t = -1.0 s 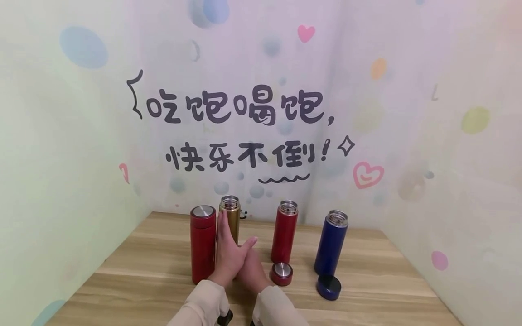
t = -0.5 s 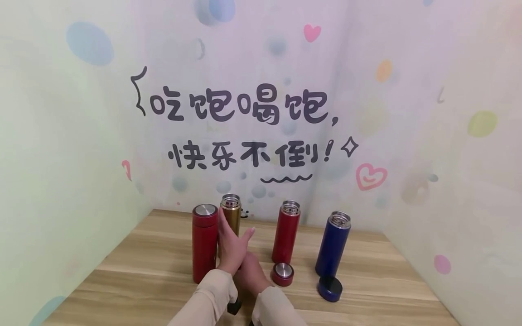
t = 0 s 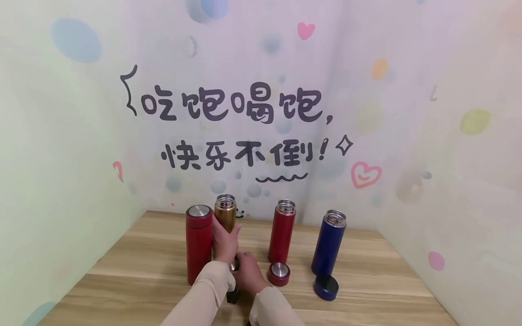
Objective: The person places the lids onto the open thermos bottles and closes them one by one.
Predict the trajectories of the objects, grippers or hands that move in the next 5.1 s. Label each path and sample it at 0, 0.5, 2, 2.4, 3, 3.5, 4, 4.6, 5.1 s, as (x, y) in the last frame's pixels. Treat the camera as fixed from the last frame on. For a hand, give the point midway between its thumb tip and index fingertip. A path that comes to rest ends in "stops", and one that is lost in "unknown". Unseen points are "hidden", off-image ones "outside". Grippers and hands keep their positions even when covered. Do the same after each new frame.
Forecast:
gold thermos bottle: (226, 228) (227, 229) (238, 236) stops
gold thermos lid: (234, 265) (235, 267) (256, 250) (257, 249) (260, 239) (259, 229) (256, 220) (253, 214) (251, 208)
left hand: (224, 216) (225, 217) (237, 223) stops
right hand: (229, 265) (231, 267) (257, 247) (260, 246) (264, 236) (262, 226) (259, 219) (256, 213) (254, 205)

